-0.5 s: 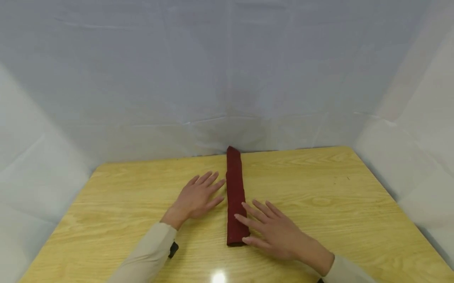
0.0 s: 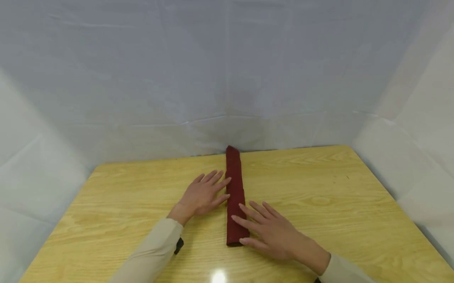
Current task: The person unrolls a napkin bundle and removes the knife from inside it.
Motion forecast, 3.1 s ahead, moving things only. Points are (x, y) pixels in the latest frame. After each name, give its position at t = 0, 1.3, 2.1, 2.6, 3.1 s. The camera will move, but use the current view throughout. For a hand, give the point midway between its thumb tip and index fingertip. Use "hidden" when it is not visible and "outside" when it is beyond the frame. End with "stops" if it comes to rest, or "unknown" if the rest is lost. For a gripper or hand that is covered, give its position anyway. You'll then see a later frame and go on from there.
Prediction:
left hand: (224, 185) (233, 184) (233, 185) unknown

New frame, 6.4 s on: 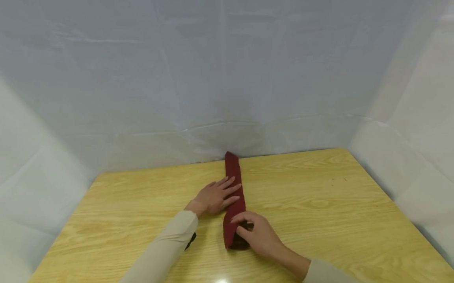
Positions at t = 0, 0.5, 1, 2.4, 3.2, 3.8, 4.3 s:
dark red cloth napkin: (236, 206) (237, 207) (238, 208) (245, 215) (246, 215) hidden hidden
right hand: (227, 221) (242, 214) (255, 212) (274, 223) (282, 223) (273, 214) (268, 218)

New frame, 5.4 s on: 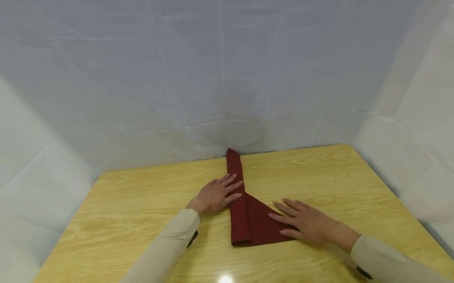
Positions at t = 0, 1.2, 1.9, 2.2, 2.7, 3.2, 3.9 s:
dark red cloth napkin: (246, 212) (248, 216) (249, 215) (248, 215) (246, 215) (243, 214) (236, 215)

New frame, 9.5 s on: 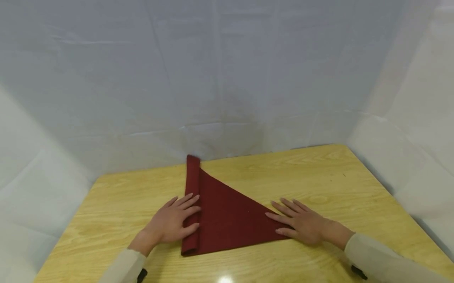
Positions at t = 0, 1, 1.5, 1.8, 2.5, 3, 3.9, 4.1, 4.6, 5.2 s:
dark red cloth napkin: (218, 213) (214, 213) (214, 213) (213, 213) (213, 213) (211, 213) (207, 213) (207, 214) (206, 213) hidden
left hand: (196, 213) (184, 215) (184, 214) (186, 212) (196, 211) (188, 213) (178, 216) (176, 216) (173, 216) unknown

